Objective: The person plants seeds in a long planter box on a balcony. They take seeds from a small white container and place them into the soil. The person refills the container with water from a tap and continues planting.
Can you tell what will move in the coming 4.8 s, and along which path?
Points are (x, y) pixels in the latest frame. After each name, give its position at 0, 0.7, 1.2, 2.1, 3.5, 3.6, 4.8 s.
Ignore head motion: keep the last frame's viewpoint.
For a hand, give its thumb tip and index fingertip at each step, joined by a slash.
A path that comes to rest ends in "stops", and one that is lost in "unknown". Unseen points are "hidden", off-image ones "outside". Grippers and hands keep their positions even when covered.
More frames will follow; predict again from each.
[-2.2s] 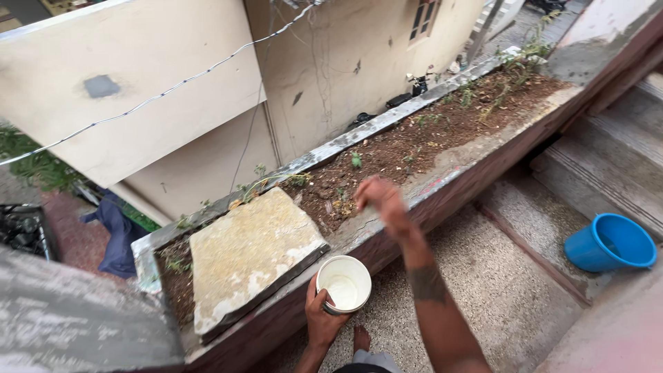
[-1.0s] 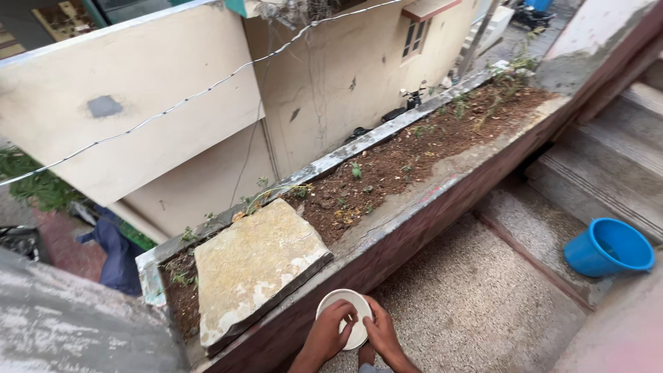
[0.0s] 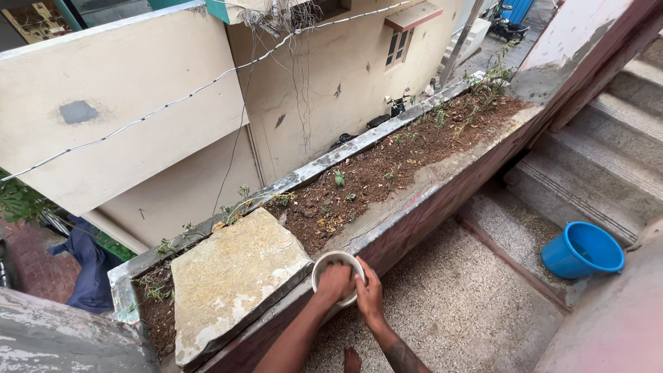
small white plastic container: (338, 278) (339, 263) (335, 264) (337, 262) (343, 258) (345, 258) (362, 259)
left hand: (352, 282)/(345, 276) (359, 255)/(349, 264) (305, 143)/(302, 155) (335, 273)/(334, 274) (334, 167)/(327, 154) (334, 170)/(328, 157) (374, 219)/(368, 219)
right hand: (358, 276)/(358, 258) (364, 256)/(360, 247) (354, 260)/(356, 245) (352, 266)/(358, 247) (363, 255)/(366, 244) (364, 255)/(367, 243) (381, 258)/(385, 247)

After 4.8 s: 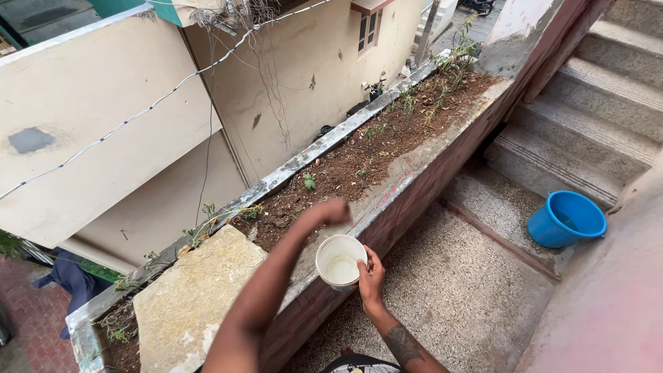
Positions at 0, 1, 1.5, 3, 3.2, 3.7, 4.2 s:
small white plastic container: (341, 262) (339, 261) (320, 276) (235, 317) (237, 309) (213, 313) (215, 312)
left hand: (350, 219)/(344, 220) (330, 258)/(325, 246) (308, 273)/(287, 260) (208, 326)/(210, 329) (209, 314)/(216, 314) (228, 328)/(185, 297) (241, 328)/(177, 303)
right hand: (360, 259)/(363, 247) (358, 257)/(360, 244) (314, 284)/(312, 270) (208, 249)/(207, 245) (233, 320)/(229, 315) (225, 314)/(225, 307) (221, 326)/(226, 323)

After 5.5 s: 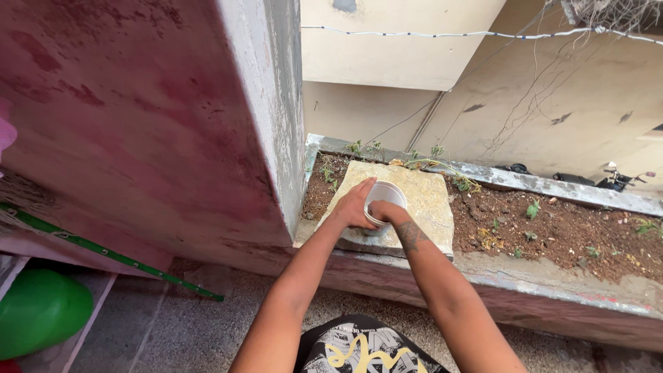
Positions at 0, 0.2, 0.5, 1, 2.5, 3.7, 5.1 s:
left hand: (376, 231)/(373, 177) (382, 229)/(374, 177) (377, 228)/(368, 177) (377, 231)/(369, 179) (377, 233)/(370, 179) (377, 231)/(378, 196) (374, 235)/(362, 204)
right hand: (371, 224)/(371, 218) (364, 220)/(364, 217) (365, 206)/(368, 209) (355, 134)/(345, 131) (350, 129)/(350, 139) (370, 197)/(372, 198) (359, 111)/(347, 122)

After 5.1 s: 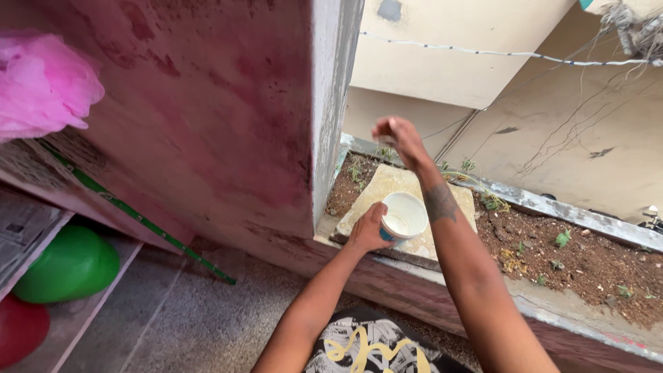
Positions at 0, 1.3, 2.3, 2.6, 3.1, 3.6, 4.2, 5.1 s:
small white plastic container: (402, 218) (399, 216) (402, 221) (421, 234) (400, 219) (403, 219) (403, 220) (407, 212)
left hand: (394, 245)/(385, 212) (402, 237)/(381, 215) (404, 248)/(391, 213) (418, 260)/(417, 226) (404, 239)/(384, 215) (406, 241)/(384, 220) (408, 242)/(386, 219) (411, 234)/(388, 214)
right hand: (394, 120)/(380, 129) (376, 121)/(373, 124) (389, 228)/(384, 223) (397, 221)/(394, 223) (393, 175)/(386, 183) (389, 93)/(379, 102) (395, 174)/(397, 180) (385, 145)/(381, 156)

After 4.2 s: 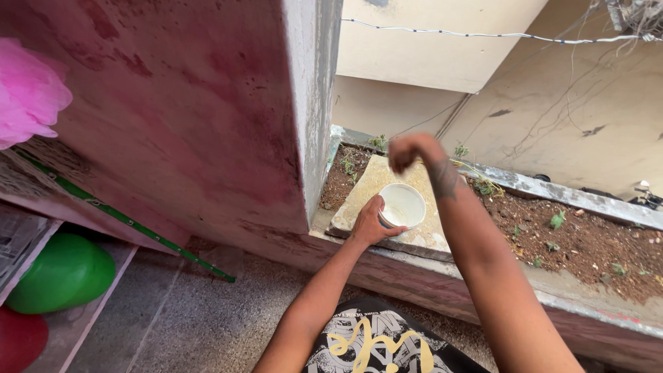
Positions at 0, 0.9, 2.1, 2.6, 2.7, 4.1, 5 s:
small white plastic container: (400, 207) (403, 199) (415, 201) (402, 200) (402, 201) (432, 236) (461, 264)
left hand: (406, 230)/(383, 208) (409, 222)/(385, 202) (425, 229)/(405, 195) (411, 223)/(386, 199) (412, 223)/(387, 201) (437, 257)/(422, 221) (462, 294)/(449, 256)
right hand: (391, 162)/(393, 168) (379, 134)/(376, 145) (410, 195)/(410, 199) (478, 130)/(472, 139) (469, 120)/(463, 130) (412, 238)/(414, 237) (545, 201)/(538, 208)

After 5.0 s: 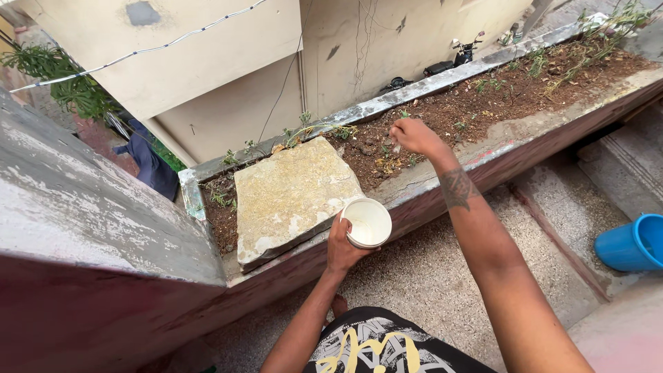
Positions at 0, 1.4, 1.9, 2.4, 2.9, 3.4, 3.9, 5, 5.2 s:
small white plastic container: (366, 223) (368, 230) (372, 231) (395, 247) (397, 232) (424, 201) (434, 206) (415, 195) (417, 196)
left hand: (381, 247)/(354, 223) (382, 254)/(356, 233) (382, 254)/(360, 230) (404, 271)/(385, 244) (411, 251)/(386, 227) (440, 218)/(414, 201) (444, 223)/(444, 208) (434, 211)/(410, 202) (435, 211)/(410, 195)
right hand: (394, 129)/(394, 136) (397, 140)/(398, 142) (369, 235)/(366, 233) (373, 257)/(368, 249) (385, 212)/(389, 218) (424, 192)/(419, 191) (407, 199)/(396, 202) (413, 97)/(409, 98) (409, 189)/(401, 188)

